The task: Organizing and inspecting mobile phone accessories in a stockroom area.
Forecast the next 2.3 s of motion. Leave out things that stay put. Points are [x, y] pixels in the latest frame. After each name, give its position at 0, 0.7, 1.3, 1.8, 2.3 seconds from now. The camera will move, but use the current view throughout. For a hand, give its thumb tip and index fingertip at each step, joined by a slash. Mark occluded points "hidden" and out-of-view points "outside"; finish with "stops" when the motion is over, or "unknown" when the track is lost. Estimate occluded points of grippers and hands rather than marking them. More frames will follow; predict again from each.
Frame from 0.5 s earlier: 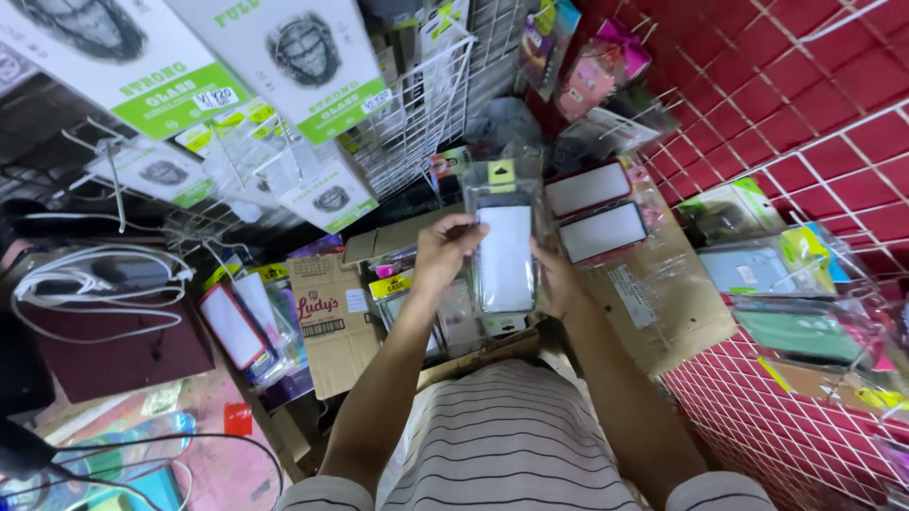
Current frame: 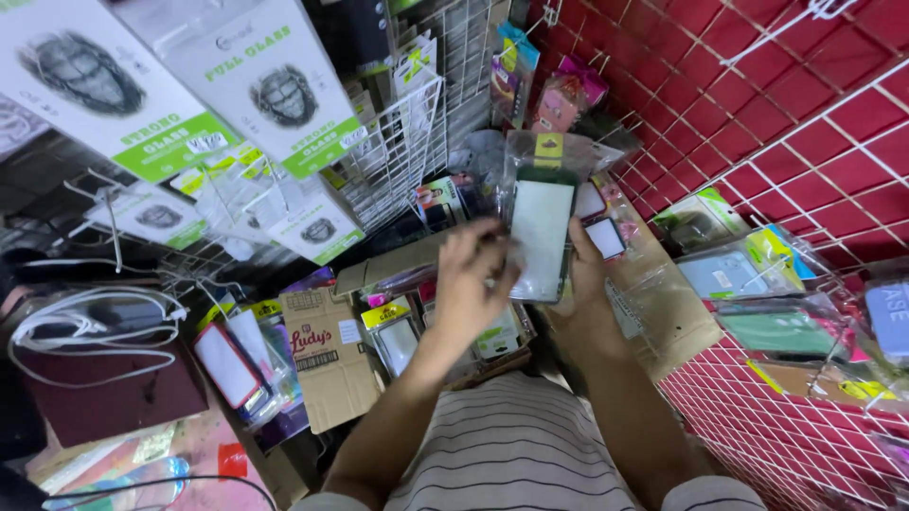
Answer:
dark phone case with white insert: [541, 234] [565, 213] [568, 215] [547, 251] [497, 263]
clear plastic package with yellow tag: [543, 219] [571, 205] [586, 195] [619, 167] [612, 170]
left hand: [517, 267]/[512, 241] [536, 314]/[554, 301] [511, 267]/[514, 264] [494, 295]/[497, 295] [451, 304]/[450, 286]
right hand: [577, 217]/[531, 213] [611, 191]/[548, 174] [623, 219]/[549, 182] [647, 196]/[564, 172] [637, 203]/[608, 160]

